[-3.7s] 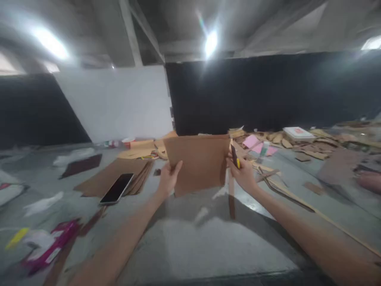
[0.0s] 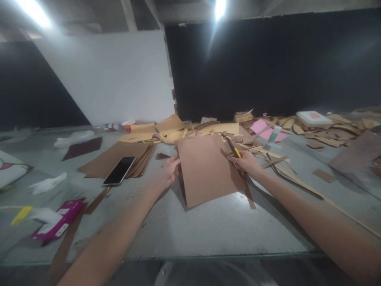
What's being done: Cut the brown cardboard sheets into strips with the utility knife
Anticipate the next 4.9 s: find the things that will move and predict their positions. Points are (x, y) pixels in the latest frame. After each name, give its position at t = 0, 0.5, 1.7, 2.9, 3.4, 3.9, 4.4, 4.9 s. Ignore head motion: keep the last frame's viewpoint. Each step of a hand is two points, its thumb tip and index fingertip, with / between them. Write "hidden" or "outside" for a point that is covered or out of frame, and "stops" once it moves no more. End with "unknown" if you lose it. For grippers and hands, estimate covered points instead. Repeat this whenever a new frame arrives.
yellow and black utility knife: (235, 150) (234, 151) (235, 150) (237, 149) (262, 136) (269, 137) (253, 142) (234, 153)
bunch of brown cardboard sheets: (208, 168) (210, 170) (210, 168) (211, 165) (234, 144) (244, 138) (229, 154) (211, 170)
left hand: (186, 157)/(188, 156) (189, 161)/(188, 161) (181, 155)/(178, 148) (185, 157)/(178, 154) (186, 163)/(183, 165) (183, 161)/(182, 164) (179, 160)/(178, 158) (181, 159)/(179, 161)
right hand: (225, 156)/(228, 156) (224, 160)/(231, 160) (224, 156)/(228, 155) (227, 154)/(234, 159) (252, 140)/(255, 144) (255, 138)/(258, 142) (240, 148)/(245, 149) (225, 159)/(231, 162)

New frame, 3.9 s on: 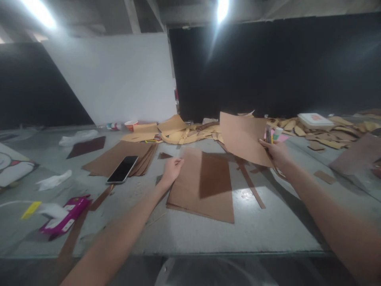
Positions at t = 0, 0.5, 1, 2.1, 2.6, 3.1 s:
yellow and black utility knife: (270, 137) (254, 143) (236, 153) (239, 149) (238, 152) (243, 146)
bunch of brown cardboard sheets: (245, 139) (230, 154) (212, 170) (211, 165) (220, 189) (214, 166)
left hand: (185, 161)/(184, 163) (181, 159)/(180, 158) (183, 159)/(181, 160) (192, 161)/(190, 157) (193, 171)/(196, 160) (178, 150)/(188, 154)
right hand: (256, 139)/(260, 143) (241, 148)/(246, 150) (226, 159)/(233, 163) (228, 154)/(235, 158) (230, 162)/(239, 163) (229, 152)/(233, 150)

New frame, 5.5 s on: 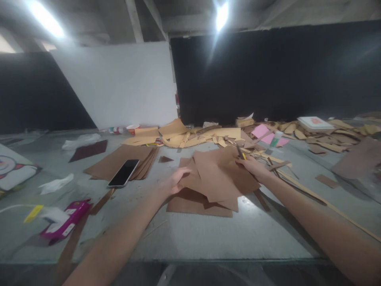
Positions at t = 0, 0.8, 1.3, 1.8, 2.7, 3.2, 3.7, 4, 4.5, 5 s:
yellow and black utility knife: (241, 153) (244, 157) (242, 162) (248, 149) (245, 153) (244, 155) (246, 149) stops
bunch of brown cardboard sheets: (220, 175) (212, 172) (207, 157) (212, 151) (207, 151) (206, 153) (210, 152) (210, 153) (211, 154) (214, 156)
left hand: (194, 172)/(196, 169) (192, 165)/(194, 169) (194, 165)/(191, 155) (189, 157)/(192, 162) (192, 163)/(191, 158) (191, 163)/(192, 158) (196, 168)/(196, 162) (197, 169)/(197, 164) (199, 171)/(198, 166) (195, 164)/(195, 169)
right hand: (233, 163)/(235, 163) (231, 160)/(238, 161) (227, 159)/(235, 163) (233, 152)/(242, 159) (231, 157)/(235, 157) (230, 157)/(238, 160) (232, 152)/(236, 157) stops

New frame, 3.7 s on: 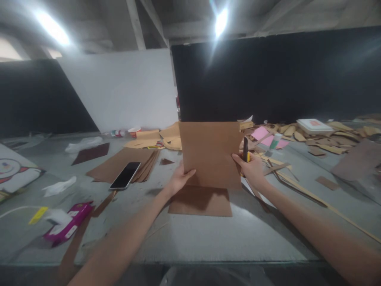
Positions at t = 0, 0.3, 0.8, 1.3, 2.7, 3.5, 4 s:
left hand: (196, 170)/(196, 164) (198, 171)/(197, 166) (199, 172)/(198, 168) (195, 166)/(196, 171) (196, 167)/(199, 175) (195, 167)/(197, 174) (194, 165)/(194, 167)

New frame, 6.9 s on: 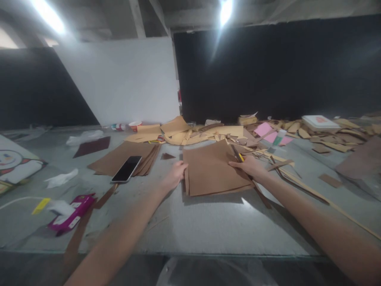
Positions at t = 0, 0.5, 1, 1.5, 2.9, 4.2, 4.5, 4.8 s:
yellow and black utility knife: (238, 155) (237, 156) (237, 156) (237, 159) (223, 172) (245, 159) (236, 159) (227, 159)
bunch of brown cardboard sheets: (214, 169) (214, 170) (214, 171) (211, 168) (208, 175) stops
left hand: (192, 164)/(192, 162) (192, 165)/(193, 161) (194, 165)/(193, 163) (192, 163)/(190, 160) (189, 168)/(187, 165) (215, 162)/(220, 161) (221, 160)/(219, 157) (220, 161)/(221, 155)
right hand: (229, 163)/(236, 166) (228, 164)/(236, 168) (228, 164)/(236, 168) (226, 162)/(236, 165) (221, 175)/(219, 172) (245, 163)/(243, 159) unknown

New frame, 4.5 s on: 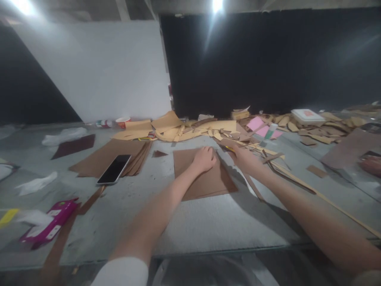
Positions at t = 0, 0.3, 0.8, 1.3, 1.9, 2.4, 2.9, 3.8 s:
yellow and black utility knife: (229, 154) (221, 155) (221, 154) (236, 156) (235, 156) (234, 155) (234, 156) hidden
bunch of brown cardboard sheets: (201, 173) (201, 173) (201, 173) (200, 180) (202, 181) (202, 182) (201, 181) (202, 162)
left hand: (214, 156)/(213, 154) (214, 157)/(214, 151) (214, 157)/(214, 151) (214, 163)/(214, 155) (208, 156)/(208, 145) (198, 150)/(200, 150) (200, 153)/(205, 145) (185, 142)/(183, 144)

